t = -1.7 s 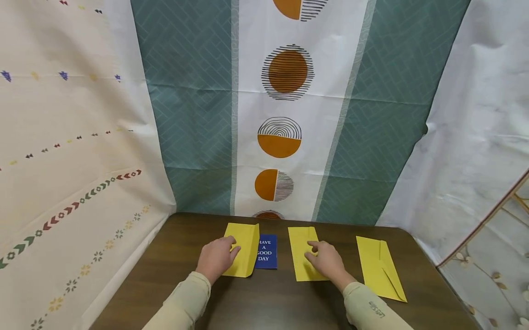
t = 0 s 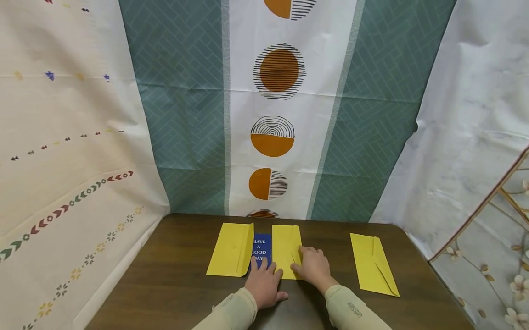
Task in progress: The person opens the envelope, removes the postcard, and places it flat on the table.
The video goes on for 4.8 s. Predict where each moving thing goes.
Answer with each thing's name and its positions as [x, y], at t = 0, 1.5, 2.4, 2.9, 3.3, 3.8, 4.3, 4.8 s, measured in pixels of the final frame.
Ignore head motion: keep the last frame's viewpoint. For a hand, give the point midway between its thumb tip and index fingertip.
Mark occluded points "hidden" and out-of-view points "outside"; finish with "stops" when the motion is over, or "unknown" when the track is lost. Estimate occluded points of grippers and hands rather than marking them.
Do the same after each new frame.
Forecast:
right hand: [295, 258] [300, 256] [300, 256] [300, 257] [302, 254] [305, 253] [311, 254] [311, 255]

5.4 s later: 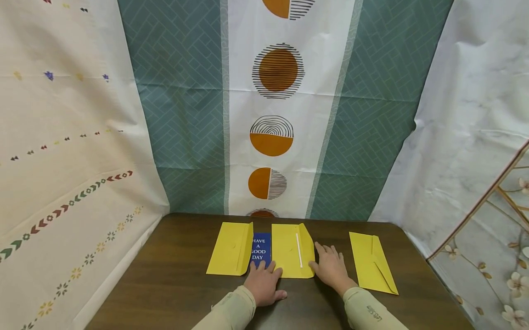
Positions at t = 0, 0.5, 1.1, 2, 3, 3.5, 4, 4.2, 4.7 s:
left hand: [282, 284] [282, 284] [282, 284] [282, 284] [298, 264] [297, 263] stops

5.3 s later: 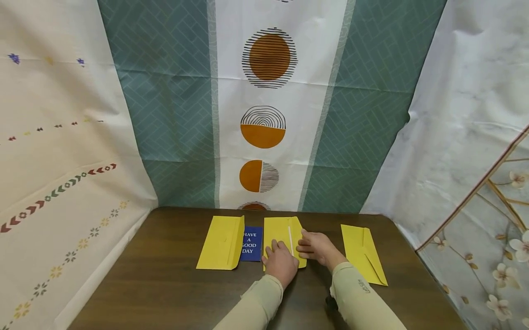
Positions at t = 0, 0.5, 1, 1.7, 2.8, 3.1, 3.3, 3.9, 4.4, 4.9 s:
left hand: [285, 253] [286, 252] [286, 252] [287, 253] [287, 258] [289, 262] [290, 271] [286, 286] unknown
right hand: [301, 234] [297, 237] [295, 239] [290, 243] stops

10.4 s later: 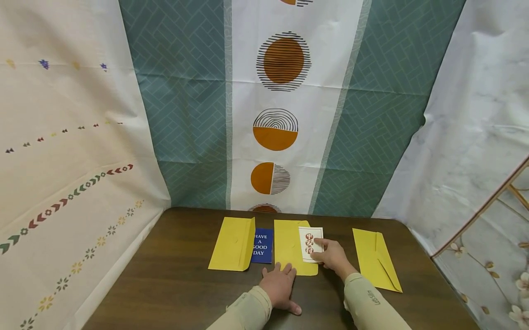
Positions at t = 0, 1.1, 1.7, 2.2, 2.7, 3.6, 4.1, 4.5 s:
white postcard with red design: [310, 245] [312, 245] [314, 244] [320, 246] [326, 247] [329, 248] stops
right hand: [312, 249] [315, 249] [316, 249] [322, 251] [328, 253] [332, 253] stops

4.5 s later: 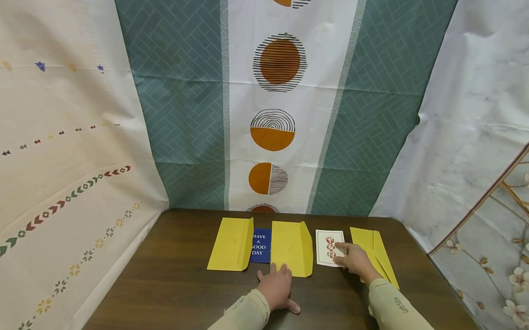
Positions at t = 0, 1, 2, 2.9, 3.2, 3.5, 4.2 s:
white postcard with red design: [331, 248] [317, 249] stops
yellow envelope: [374, 257] [374, 257] [371, 257] [371, 256] [355, 257] [348, 258] [351, 259]
left hand: [292, 294] [292, 293] [317, 289] [349, 299] [349, 301] [349, 304] [349, 306]
right hand: [333, 253] [323, 253] [370, 261] [378, 261] [365, 262] [358, 264] [379, 260]

